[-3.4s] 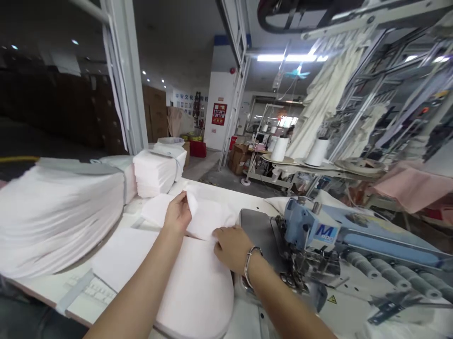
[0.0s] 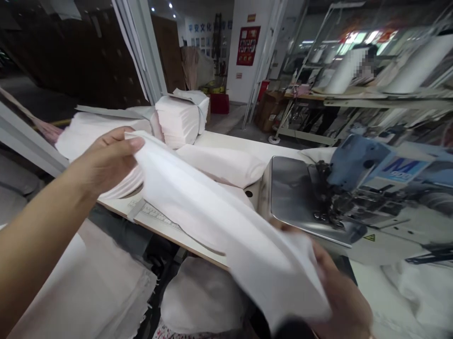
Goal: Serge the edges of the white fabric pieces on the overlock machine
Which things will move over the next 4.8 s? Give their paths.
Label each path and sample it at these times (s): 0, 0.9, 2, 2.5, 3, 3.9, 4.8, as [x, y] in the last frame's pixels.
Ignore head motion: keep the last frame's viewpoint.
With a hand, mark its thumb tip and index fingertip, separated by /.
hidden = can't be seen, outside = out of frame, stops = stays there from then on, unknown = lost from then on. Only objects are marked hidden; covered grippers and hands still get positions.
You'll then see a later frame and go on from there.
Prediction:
white fabric piece: [223, 221] [304, 291] [315, 285] [304, 265] [332, 257] [300, 245] [286, 259]
left hand: [147, 143]/[155, 144] [303, 261]/[292, 267] [327, 271]/[309, 261] [333, 215]/[325, 218] [339, 249]/[349, 230] [306, 267]/[289, 243] [278, 313]/[270, 293]
right hand: [290, 247]/[268, 230] [323, 276]/[309, 265] [335, 281]/[312, 275] [299, 272]/[299, 268] [349, 269]/[323, 271] [330, 286]/[320, 262] [285, 337]/[268, 328]

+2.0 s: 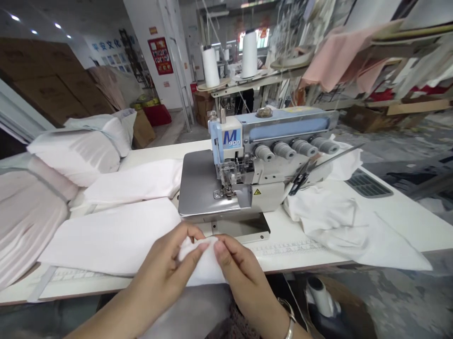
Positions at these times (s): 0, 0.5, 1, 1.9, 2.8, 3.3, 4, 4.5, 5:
white fabric piece: [204, 264] [212, 245] [228, 226] [206, 230] [206, 247] [200, 239] [209, 195] [205, 203] [191, 176]
left hand: [207, 246]/[203, 244] [217, 192]/[216, 196] [228, 218]/[231, 198] [200, 250]/[203, 231] [190, 307]/[193, 289] [175, 260]/[173, 239] [201, 226]/[226, 212] [232, 248]/[237, 208] [207, 185]/[224, 188]
right hand: [212, 252]/[202, 256] [216, 252]/[218, 248] [237, 231]/[228, 241] [224, 254]/[224, 235] [213, 321]/[209, 320] unknown

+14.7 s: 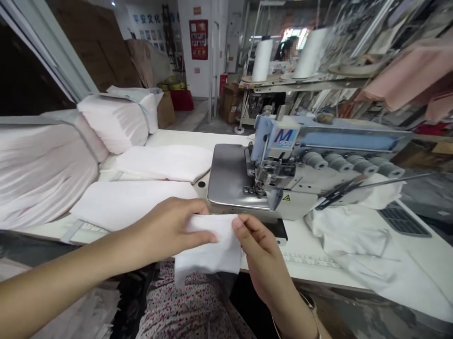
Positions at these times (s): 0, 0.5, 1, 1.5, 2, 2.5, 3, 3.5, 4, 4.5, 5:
white fabric piece: [210, 247] [236, 258] [226, 247] [226, 249] [218, 230] [245, 225] [236, 228] [230, 221] [235, 234] [233, 238] [232, 233]
left hand: [220, 236]/[206, 232] [224, 227]/[219, 234] [212, 228]/[207, 236] [233, 233]/[230, 227] [244, 181]/[240, 177] [250, 220]/[262, 198] [253, 181]/[249, 181] [226, 237]/[222, 221] [228, 288]/[232, 255] [215, 271]/[219, 252] [207, 285]/[209, 278]
right hand: [232, 219]/[228, 229] [247, 232]/[242, 242] [243, 236]/[237, 242] [237, 230]/[226, 236] [237, 239]/[236, 239] [247, 244]/[245, 227] [253, 239]/[244, 220] [246, 246]/[250, 228] [245, 296]/[244, 268] [233, 313]/[232, 298] [240, 311]/[237, 293]

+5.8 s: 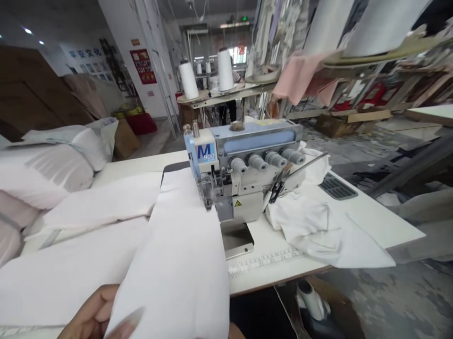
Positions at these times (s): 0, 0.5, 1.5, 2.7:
white fabric piece: [186, 241] [184, 226] [177, 221] [156, 212]

